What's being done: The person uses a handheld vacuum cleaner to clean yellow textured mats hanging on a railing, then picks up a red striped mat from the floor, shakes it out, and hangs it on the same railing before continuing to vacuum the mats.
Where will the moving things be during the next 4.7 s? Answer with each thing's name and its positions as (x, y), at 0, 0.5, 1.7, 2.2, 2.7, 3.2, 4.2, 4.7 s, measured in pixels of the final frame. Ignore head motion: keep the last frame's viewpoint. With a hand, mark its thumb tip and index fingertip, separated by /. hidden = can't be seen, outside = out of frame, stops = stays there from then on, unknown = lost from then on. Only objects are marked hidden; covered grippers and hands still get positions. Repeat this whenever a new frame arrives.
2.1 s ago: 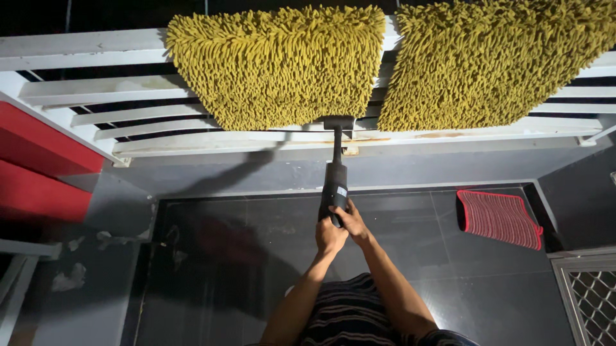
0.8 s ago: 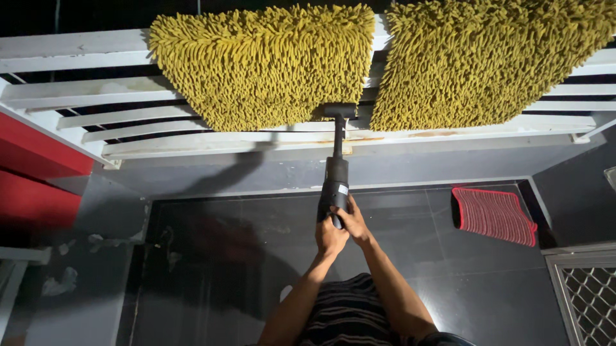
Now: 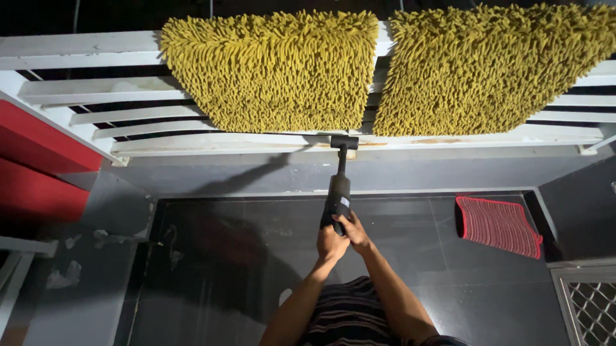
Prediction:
black handheld vacuum cleaner: (340, 186) (340, 177) (348, 195) (381, 214) (411, 243) (427, 261) (493, 253) (497, 237)
left hand: (351, 233)/(338, 223) (352, 228)/(338, 218) (357, 239)/(347, 229) (368, 262)/(360, 259) (381, 291)/(369, 267) (391, 307)/(388, 265) (456, 286)/(451, 249) (465, 263)/(456, 234)
right hand: (335, 216)/(337, 207) (335, 211)/(341, 198) (345, 222)/(347, 216) (361, 232)/(373, 232) (383, 257)/(393, 258) (393, 275)/(412, 276) (455, 264)/(465, 268) (466, 251)/(473, 255)

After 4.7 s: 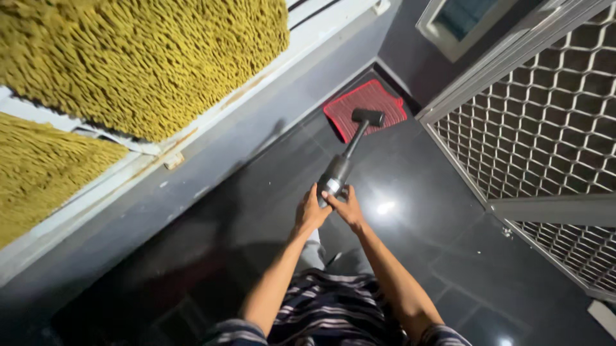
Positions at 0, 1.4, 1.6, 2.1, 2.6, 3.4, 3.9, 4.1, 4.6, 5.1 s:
black handheld vacuum cleaner: (339, 167) (286, 137) (278, 136) (275, 141) (275, 147) (361, 204) stops
red striped mat: (365, 107) (365, 107) (365, 107) (347, 90) (346, 92) (342, 107) (340, 129) (341, 139) (379, 182) (412, 201)
left hand: (332, 205)/(313, 181) (282, 176)/(273, 157) (276, 178)/(265, 160) (276, 183)/(267, 165) (274, 187)/(265, 169) (298, 162)/(289, 148) (361, 163)/(349, 145) (356, 162)/(349, 147) (367, 172)/(357, 176) (382, 182)/(386, 172)
right hand: (325, 194)/(340, 186) (328, 137)/(342, 124) (326, 130)/(341, 117) (329, 127)/(335, 122) (342, 103)/(346, 104) (367, 77)/(368, 82) (357, 116)/(359, 116) (356, 141)/(358, 137) (417, 178)/(418, 180) (473, 215)/(463, 221)

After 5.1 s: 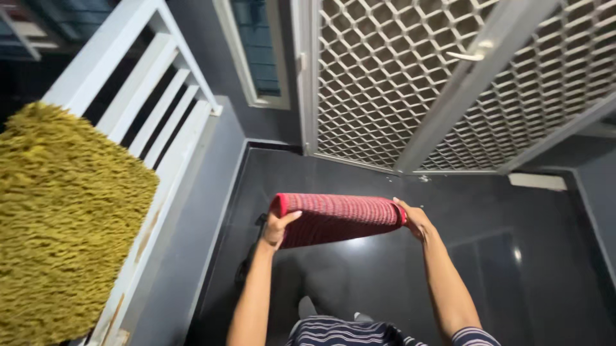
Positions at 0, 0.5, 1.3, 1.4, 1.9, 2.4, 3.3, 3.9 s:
red striped mat: (339, 216) (362, 214) (383, 222) (384, 223) (353, 236) (349, 224) (362, 226) (383, 242)
left hand: (299, 216)/(297, 205) (301, 195)/(304, 197) (328, 207)/(322, 201) (328, 205)/(325, 202) (339, 193)/(341, 191) (348, 202)/(348, 197) (324, 215)/(323, 212) (368, 240)/(366, 247)
right hand: (394, 200)/(391, 209) (432, 200)/(426, 202) (452, 217)/(448, 220) (448, 215)/(447, 219) (404, 253)/(409, 222) (375, 229)/(378, 186) (391, 230)/(396, 222) (401, 241)/(397, 246)

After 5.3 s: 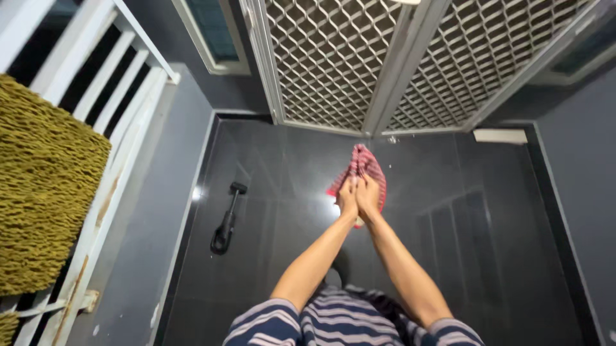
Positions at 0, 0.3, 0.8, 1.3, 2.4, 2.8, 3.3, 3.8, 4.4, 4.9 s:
red striped mat: (360, 173) (366, 186) (345, 186) (329, 193) (361, 207) (345, 215) (342, 213) (346, 208) (351, 219) (348, 213)
left hand: (354, 175)/(354, 167) (346, 179)/(342, 178) (333, 190)/(333, 203) (338, 176)/(333, 171) (333, 210)/(324, 195) (326, 181)/(327, 182) (312, 194)/(311, 193) (339, 213)/(337, 210) (334, 209)/(334, 215) (342, 206)/(341, 211)
right hand: (361, 175)/(359, 174) (383, 175)/(379, 170) (372, 172)/(366, 167) (354, 203)/(374, 187) (366, 195)/(367, 176) (367, 208)/(365, 202) (372, 211)/(368, 211) (344, 214)/(341, 213) (366, 209)/(362, 217) (355, 206)/(353, 216)

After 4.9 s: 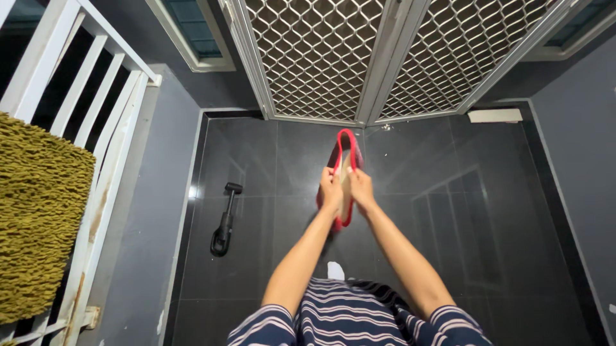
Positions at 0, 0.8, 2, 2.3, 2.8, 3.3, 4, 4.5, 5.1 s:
red striped mat: (344, 175) (350, 174) (368, 157) (361, 157) (342, 181) (358, 159) (342, 160) (340, 164) (346, 167)
left hand: (337, 168)/(337, 173) (326, 160)/(325, 167) (331, 167)/(329, 147) (339, 162)/(343, 155) (331, 148)/(334, 147) (347, 149)/(347, 150) (310, 132)/(319, 126) (293, 125)/(299, 125) (293, 156)/(288, 146)
right hand: (350, 168)/(347, 178) (369, 162)/(363, 168) (370, 145)/(362, 142) (366, 143)/(371, 122) (353, 175)/(359, 179) (364, 127)/(363, 116) (367, 150)/(364, 157) (388, 159)/(378, 160) (393, 166)/(398, 156)

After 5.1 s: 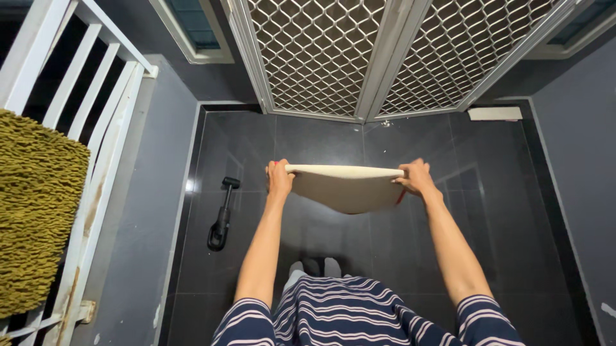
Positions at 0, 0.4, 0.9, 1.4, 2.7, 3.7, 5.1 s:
red striped mat: (346, 185) (349, 173) (332, 181) (345, 170) (336, 196) (334, 193) (337, 189)
left hand: (294, 175)/(288, 165) (302, 168)/(296, 171) (332, 178)/(328, 176) (321, 164)/(320, 166) (341, 173)/(333, 190) (318, 171)/(315, 179) (315, 169)/(322, 173)
right hand: (394, 182)/(399, 172) (396, 163)/(400, 165) (344, 181)/(351, 183) (372, 176)/(375, 180) (341, 215)/(353, 189) (368, 182)/(363, 173) (358, 180)/(356, 180)

